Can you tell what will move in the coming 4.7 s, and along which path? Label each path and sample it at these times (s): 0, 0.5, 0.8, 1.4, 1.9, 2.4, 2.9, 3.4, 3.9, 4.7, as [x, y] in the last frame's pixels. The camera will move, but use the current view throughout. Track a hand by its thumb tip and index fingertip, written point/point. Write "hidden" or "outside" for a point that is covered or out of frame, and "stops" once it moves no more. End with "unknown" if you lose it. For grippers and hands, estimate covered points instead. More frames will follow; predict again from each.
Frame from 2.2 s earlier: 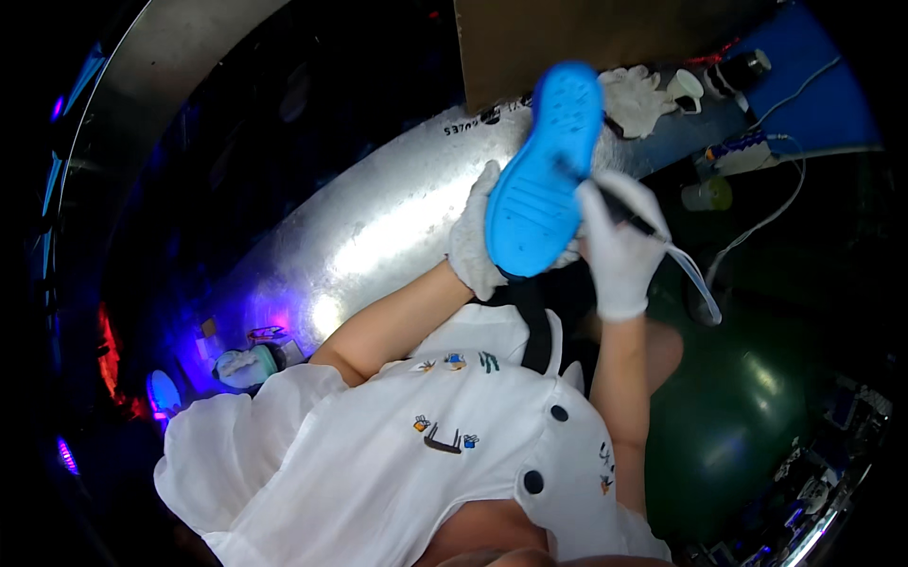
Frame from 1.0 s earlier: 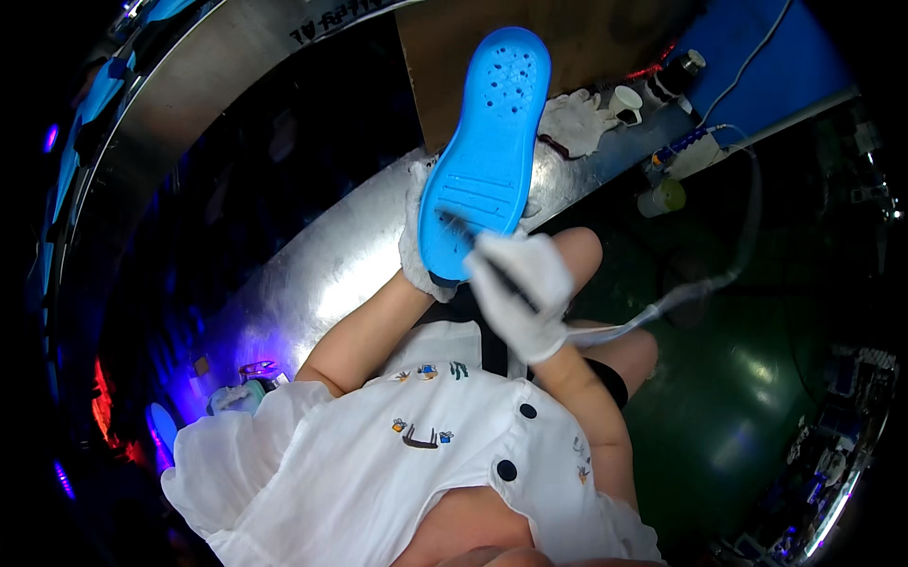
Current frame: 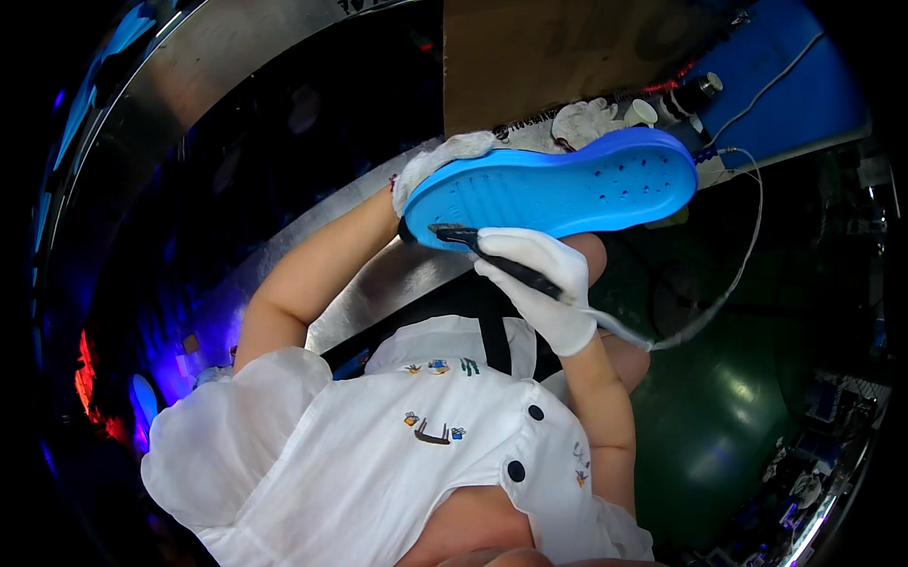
black glue brush with tube: [508, 264] [528, 273] [527, 263] [551, 295] [538, 293] [556, 255] [478, 242] [482, 243] [492, 243] [497, 244]
blue shoe sole: [548, 191] [538, 202] [536, 188] [512, 173] [488, 155] [226, 66] hidden hidden hidden hidden
blue shoe sole: hidden hidden hidden hidden [153, 16] [153, 16] [153, 16] outside [142, 21] [142, 21]
left hand: [470, 134]/[502, 155] [478, 164]/[507, 150] [474, 158]/[509, 134] [464, 136]/[483, 107] [395, 128]/[490, 147] unknown
right hand: [482, 280]/[481, 258] [507, 285]/[497, 264] [515, 287]/[512, 268] [547, 289]/[531, 272] [497, 290]/[504, 266] [540, 264]/[559, 237] [466, 247]/[469, 234] [470, 247]/[472, 237] [483, 246]/[483, 238] [489, 245]/[489, 236]

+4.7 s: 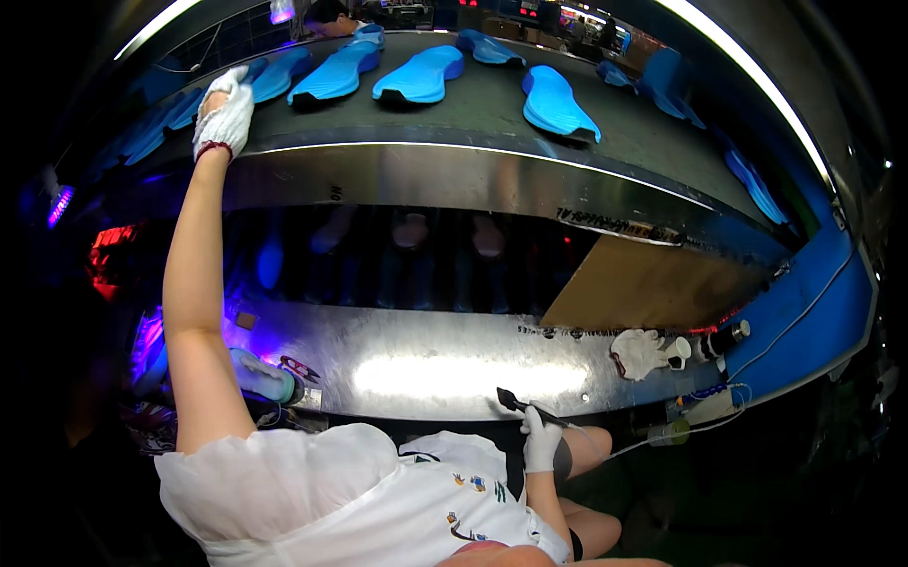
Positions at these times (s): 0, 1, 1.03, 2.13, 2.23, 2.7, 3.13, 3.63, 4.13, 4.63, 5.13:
black glue brush with tube: [533, 411] [634, 456] [641, 466] [571, 402] [625, 393] [544, 420] [577, 416] [590, 413] [572, 431] [582, 436] [588, 436]
blue shoe sole: [278, 75] [565, 264] [587, 300] [579, 374] [587, 376] [590, 359] [586, 351] [590, 349] [590, 397] [589, 388] [584, 370]
left hand: [242, 81]/[246, 68] [479, 452]/[493, 451] [501, 446]/[515, 444] [533, 350]/[573, 386] [545, 357]/[585, 396] [541, 341]/[599, 378] [534, 331]/[590, 361] [544, 315]/[590, 349] [575, 336]/[581, 357] [571, 339]/[578, 346] [584, 309]/[570, 323]
right hand: [528, 409]/[530, 403] [632, 441]/[635, 431] [635, 442]/[639, 433] [569, 392]/[580, 383] [593, 386]/[605, 378] [548, 410]/[551, 403] [569, 406]/[580, 400] [566, 411]/[575, 402] [542, 433]/[551, 416] [561, 438]/[565, 419] [571, 444]/[573, 425]

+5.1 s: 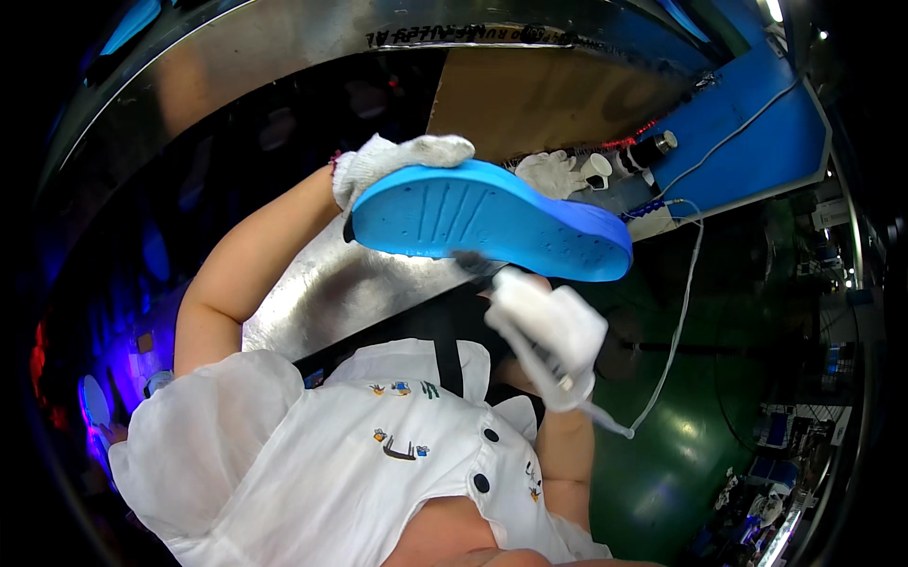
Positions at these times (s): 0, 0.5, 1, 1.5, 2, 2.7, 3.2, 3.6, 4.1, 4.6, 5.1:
black glue brush with tube: [514, 312] [562, 300] [519, 313] [493, 269] [474, 277] [472, 275] [478, 272] [563, 282] [510, 223] [500, 280] [456, 300]
blue shoe sole: [488, 221] [479, 192] [414, 150] hidden hidden hidden hidden hidden hidden hidden hidden
blue shoe sole: hidden hidden hidden hidden hidden hidden hidden [232, 62] [465, 225] [471, 224] [500, 200]
left hand: [459, 149]/[452, 169] [423, 107]/[439, 141] [256, 167]/[374, 148] unknown
right hand: [496, 326]/[488, 306] [538, 319]/[537, 289] [479, 322]/[499, 298] [473, 279]/[485, 256] [459, 285]/[469, 262] [455, 285]/[463, 264] [462, 275]/[472, 260] [563, 280]/[569, 270] [497, 221]/[499, 228] [477, 275]/[485, 265] [463, 281]/[470, 265]

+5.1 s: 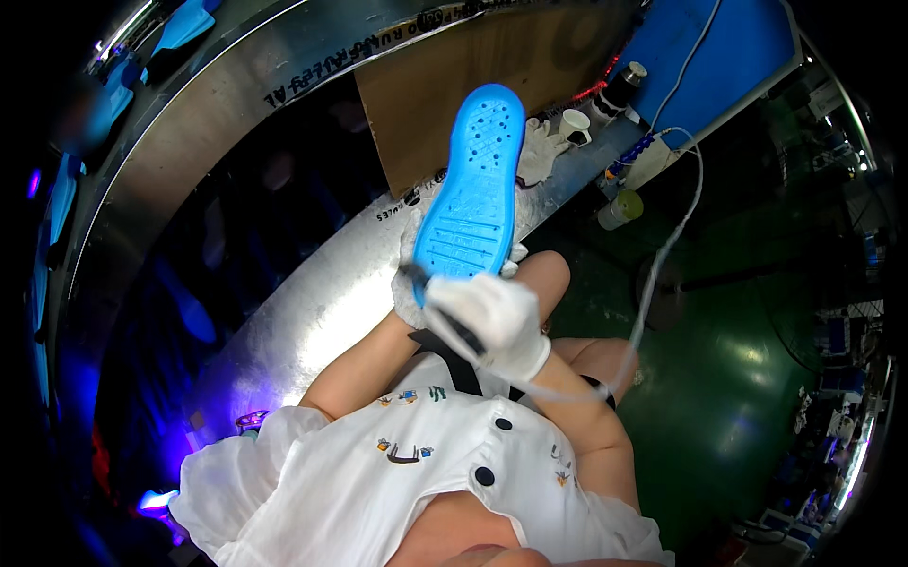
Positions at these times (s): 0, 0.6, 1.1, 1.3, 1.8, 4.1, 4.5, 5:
black glue brush with tube: [448, 315] [447, 321] [442, 339] [469, 320] [480, 314] [511, 268] [570, 262] [544, 258]
blue shoe sole: [472, 196] [470, 188] [499, 231] [500, 234] [493, 233] hidden hidden hidden
blue shoe sole: hidden hidden hidden hidden hidden hidden [430, 197] [448, 214]
left hand: [425, 222]/[489, 216] [412, 185]/[491, 193] [424, 185]/[463, 202] [424, 190]/[449, 202] [449, 178]/[465, 187] [126, 311]/[114, 290] [425, 318]/[417, 319] [397, 207]/[453, 216]
right hand: [452, 293]/[451, 277] [443, 302]/[449, 289] [443, 327]/[431, 313] [455, 319]/[447, 301] [481, 321]/[473, 302] [488, 270]/[489, 252] [561, 260]/[569, 248] [539, 256]/[542, 244]

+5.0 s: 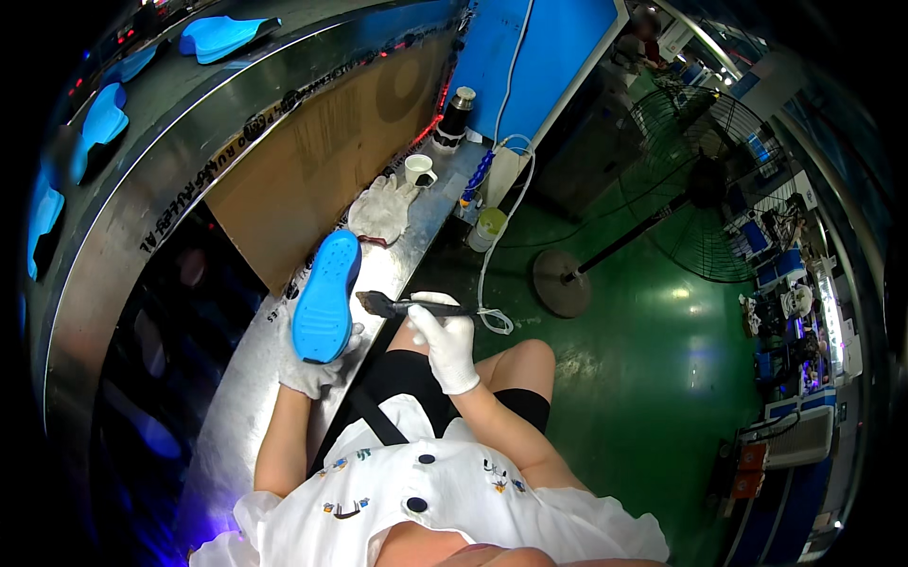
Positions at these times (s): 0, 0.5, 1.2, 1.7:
black glue brush with tube: [417, 308] [360, 305] [370, 359] [333, 383]
blue shoe sole: [326, 298] [348, 284] [352, 295] [328, 272]
left hand: [281, 306]/[332, 297] [298, 320]/[359, 298] [296, 341]/[359, 318] [288, 331]/[329, 288]
right hand: [412, 308]/[412, 296] [351, 307]/[356, 294] [358, 363]/[355, 342] [327, 385]/[327, 371]

